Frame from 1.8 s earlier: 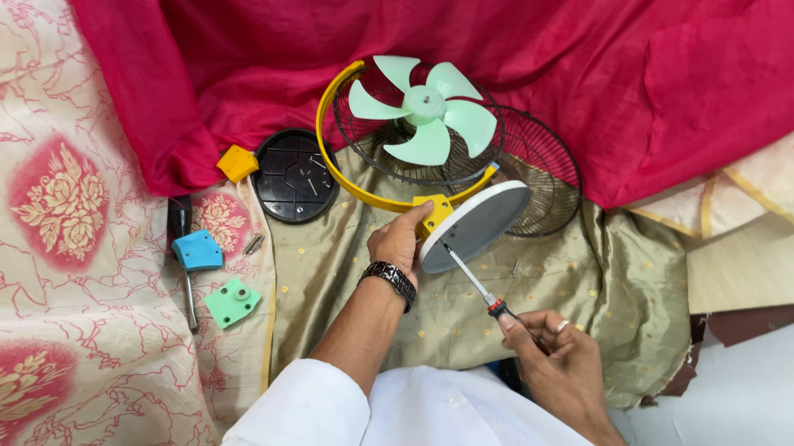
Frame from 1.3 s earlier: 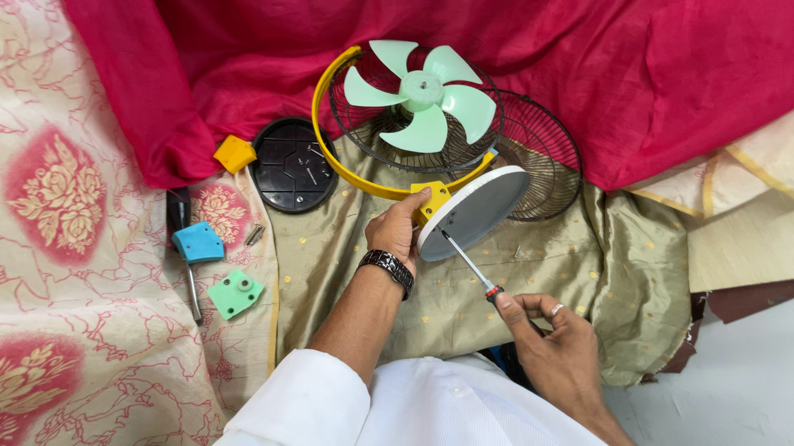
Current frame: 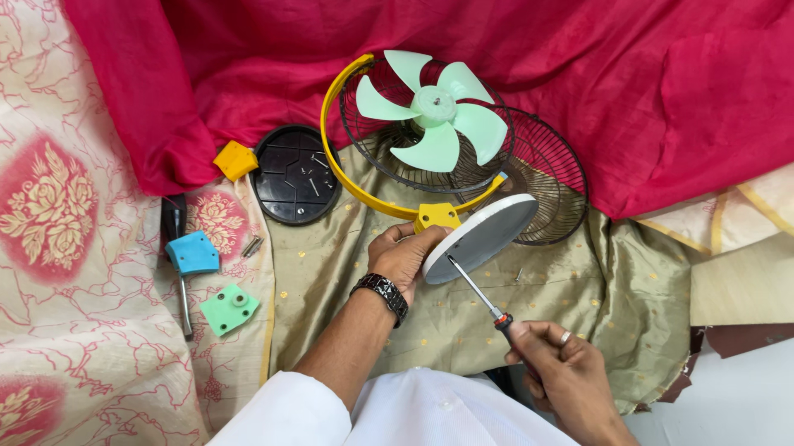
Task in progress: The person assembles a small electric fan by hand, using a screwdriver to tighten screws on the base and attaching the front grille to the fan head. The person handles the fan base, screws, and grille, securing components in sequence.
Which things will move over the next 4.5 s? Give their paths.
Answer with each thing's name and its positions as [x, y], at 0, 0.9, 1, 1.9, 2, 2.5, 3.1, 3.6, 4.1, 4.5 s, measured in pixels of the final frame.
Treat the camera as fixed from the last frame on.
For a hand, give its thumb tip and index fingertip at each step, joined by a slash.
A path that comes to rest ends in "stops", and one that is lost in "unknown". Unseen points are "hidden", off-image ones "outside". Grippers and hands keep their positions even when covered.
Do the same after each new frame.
left hand: [446, 231]/[425, 228] [453, 228]/[438, 228] [453, 230]/[438, 230] [455, 231]/[437, 229] [455, 229]/[437, 227] [455, 227]/[437, 225] [443, 218]/[433, 226] [434, 215]/[435, 227] [435, 222]/[435, 231] [449, 242]/[436, 232]
right hand: [518, 334]/[515, 343] [525, 332]/[534, 347] [533, 331]/[532, 354] [526, 335]/[532, 347] [521, 344]/[541, 349] [529, 326]/[540, 352] [522, 332]/[535, 345] [534, 331]/[536, 347] [522, 337]/[523, 355] [518, 347]/[523, 352]

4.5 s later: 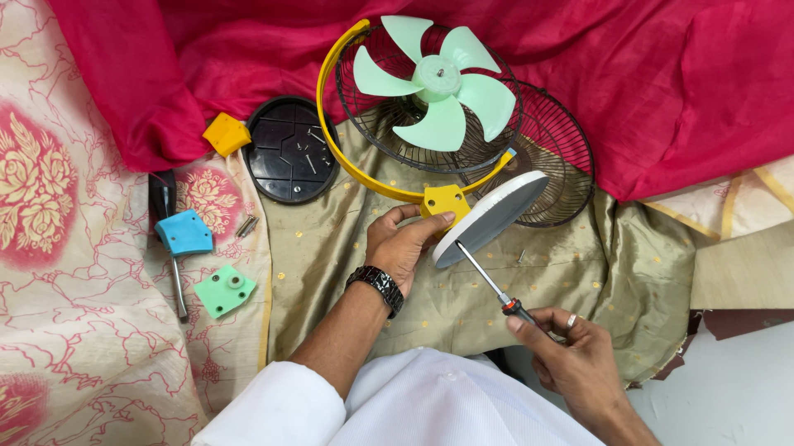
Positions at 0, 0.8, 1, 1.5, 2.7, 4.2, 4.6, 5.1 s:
right hand: [514, 326]/[518, 330] [515, 314]/[517, 328] [515, 322]/[524, 331] [519, 311]/[516, 335] [520, 312]/[521, 321] [509, 322]/[531, 319] [513, 323]/[527, 322] [522, 318]/[523, 323]

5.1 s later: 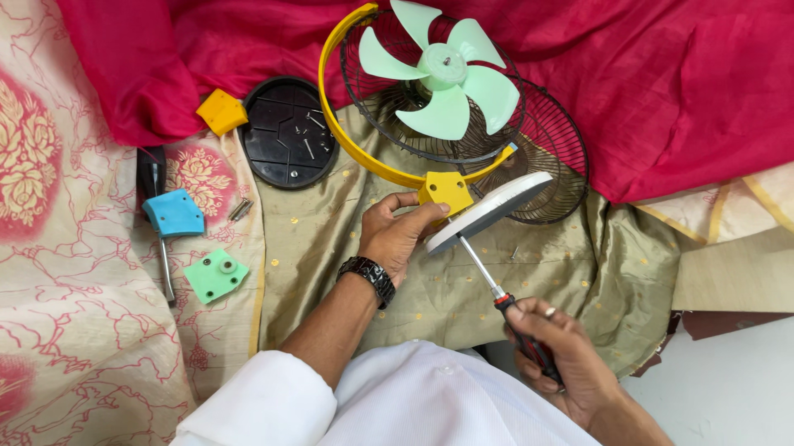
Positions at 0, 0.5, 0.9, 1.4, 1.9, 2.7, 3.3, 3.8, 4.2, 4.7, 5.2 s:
left hand: [444, 209]/[429, 197] [439, 210]/[424, 196] [438, 209]/[425, 198] [434, 208]/[424, 197] [423, 188]/[419, 200] stops
right hand: [517, 312]/[516, 316] [512, 307]/[499, 312] [510, 310]/[523, 298] [504, 314]/[507, 307] [502, 312]/[497, 310] [494, 323]/[511, 308] [498, 314]/[504, 306] [498, 307]/[518, 294] [506, 311]/[510, 312] [509, 314]/[508, 320] [505, 308]/[501, 318]

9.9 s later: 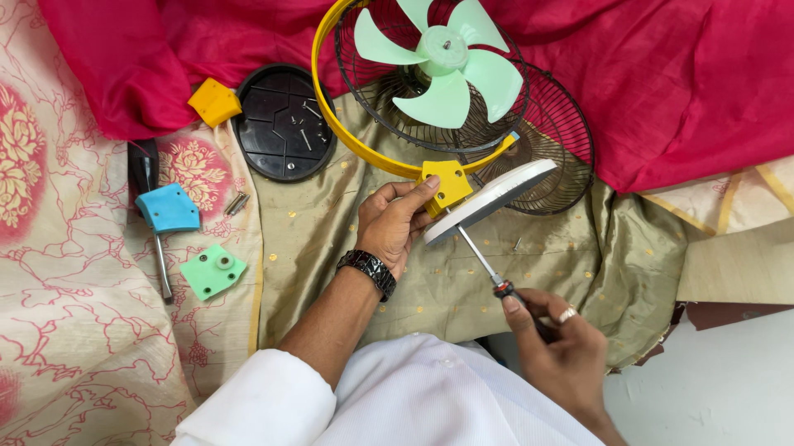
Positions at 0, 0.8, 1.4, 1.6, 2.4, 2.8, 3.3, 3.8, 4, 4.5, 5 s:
small fan with mint blades, yellow frame and round white base: [444, 115] [441, 117] [441, 118] [442, 119] [433, 122] [432, 119] [439, 124] [437, 127] [440, 122] [440, 130] [440, 134]
screwdriver with red and black handle: [504, 289] [497, 287] [495, 290] [501, 289] [479, 291] [473, 294] [477, 290] [484, 283] [478, 287] [487, 291] [483, 298]
left hand: [431, 181]/[425, 189] [425, 182]/[419, 190] [425, 183]/[421, 191] [427, 184]/[424, 192] [420, 159]/[428, 178] [419, 158]/[432, 175] [423, 161]/[440, 184] [417, 165]/[433, 187] [418, 160]/[442, 186] [420, 167]/[435, 184] [425, 173]/[441, 197]
right hand: [511, 305]/[505, 313] [504, 308]/[512, 302] [500, 320]/[513, 313] [507, 309]/[507, 308] [486, 306]/[490, 294] [497, 295]/[468, 315] [498, 294]/[491, 315] [489, 295]/[490, 294] [496, 293]/[492, 306] [498, 300]/[491, 306] [488, 310]/[488, 305]

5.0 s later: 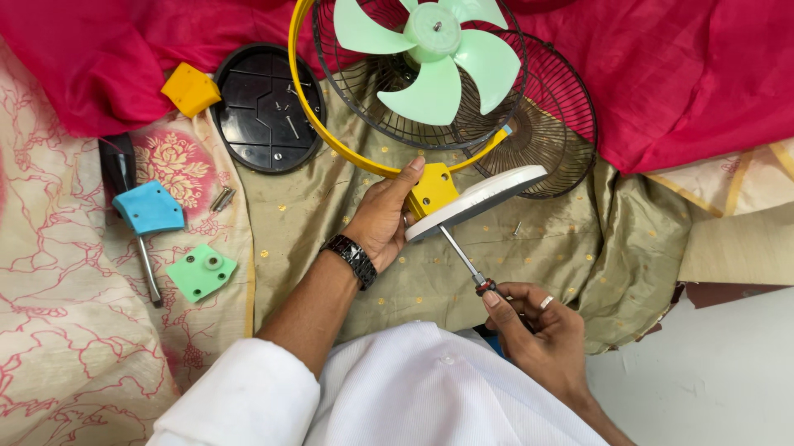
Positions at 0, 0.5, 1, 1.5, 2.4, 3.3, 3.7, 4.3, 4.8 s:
small fan with mint blades, yellow frame and round white base: [434, 113] [434, 112] [428, 108] [428, 102] [427, 97] [431, 97] [429, 98] [429, 86] [427, 79]
screwdriver with red and black handle: [485, 286] [483, 286] [491, 279] [484, 277] [478, 276] [479, 277] [583, 232] [586, 95] [443, 119]
left hand: [420, 157]/[438, 181] [431, 194]/[431, 195] [427, 186]/[428, 197] [424, 180]/[427, 190] [422, 172]/[422, 185] [429, 177]/[430, 188] [427, 184]/[420, 186] stops
right hand: [490, 299]/[490, 293] [480, 309]/[495, 294] [488, 298]/[514, 287] [490, 297]/[498, 298] [485, 297]/[489, 290] [501, 289]/[484, 303] [615, 271]/[609, 250] [688, 44]/[726, 11] [447, 87]/outside

